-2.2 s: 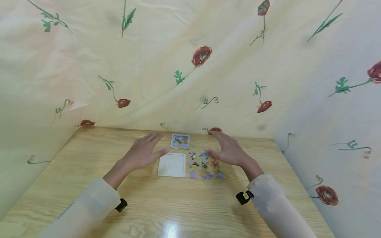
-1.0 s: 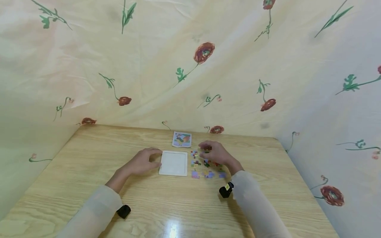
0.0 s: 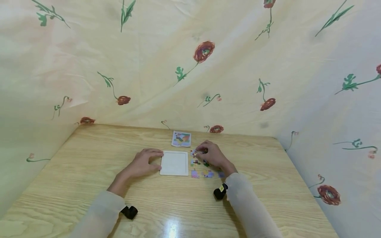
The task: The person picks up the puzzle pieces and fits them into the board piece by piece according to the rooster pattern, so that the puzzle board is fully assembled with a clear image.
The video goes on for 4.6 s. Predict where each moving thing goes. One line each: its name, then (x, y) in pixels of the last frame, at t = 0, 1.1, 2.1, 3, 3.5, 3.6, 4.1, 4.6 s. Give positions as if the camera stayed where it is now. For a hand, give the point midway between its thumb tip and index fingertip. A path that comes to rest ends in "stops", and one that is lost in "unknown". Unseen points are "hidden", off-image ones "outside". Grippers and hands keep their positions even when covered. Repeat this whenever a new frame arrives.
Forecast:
rooster head puzzle piece: (194, 154) (170, 156) stops
right hand: (202, 153) (180, 156) (176, 157) (189, 154) (213, 152) stops

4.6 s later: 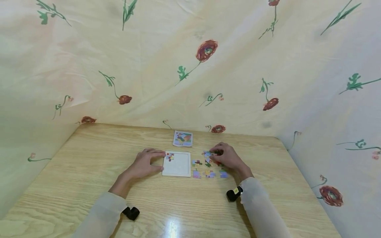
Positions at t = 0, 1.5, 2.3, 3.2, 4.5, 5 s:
light blue puzzle piece: (207, 154) (182, 154) (179, 156) stops
right hand: (215, 155) (190, 154) (186, 156) (184, 157) (211, 152) (225, 153)

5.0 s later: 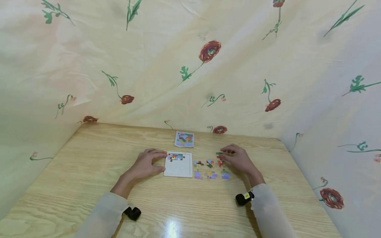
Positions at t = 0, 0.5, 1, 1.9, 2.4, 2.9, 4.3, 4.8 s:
green and red corner puzzle piece: (219, 155) (220, 155) (219, 155) (215, 152) (205, 151) (196, 153) (186, 158) (186, 157)
right hand: (226, 154) (228, 154) (228, 155) (223, 152) (212, 152) (204, 154) (194, 157) (192, 158)

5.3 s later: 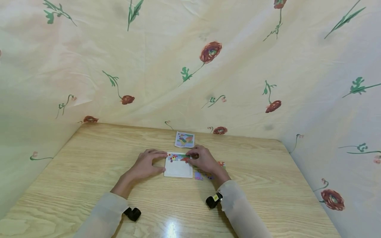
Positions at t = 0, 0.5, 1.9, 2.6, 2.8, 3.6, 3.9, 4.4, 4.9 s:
green and yellow edge puzzle piece: hidden hidden (198, 165) (198, 163) (195, 162) (179, 162) (175, 162) (172, 163) (171, 164)
right hand: (192, 159) (195, 157) (205, 166) (205, 165) (202, 164) (187, 163) (183, 163) (180, 165) (180, 164)

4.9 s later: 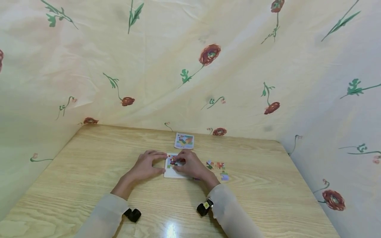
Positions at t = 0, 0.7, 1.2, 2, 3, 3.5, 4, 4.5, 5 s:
right hand: (179, 165) (177, 166) (176, 165) (176, 166) (178, 164) (198, 160) (218, 163) (217, 166) (217, 167)

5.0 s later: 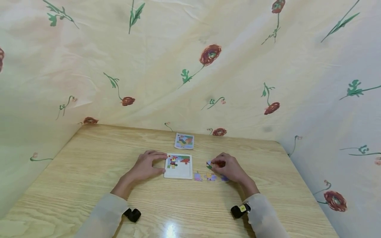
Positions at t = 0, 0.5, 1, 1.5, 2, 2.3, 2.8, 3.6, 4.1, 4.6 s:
dark green and blue center puzzle piece: (210, 165) (210, 164) (204, 162) (192, 162) (183, 163) (181, 165) stops
right hand: (217, 167) (217, 165) (212, 163) (200, 164) (190, 165) (188, 166) (186, 166) stops

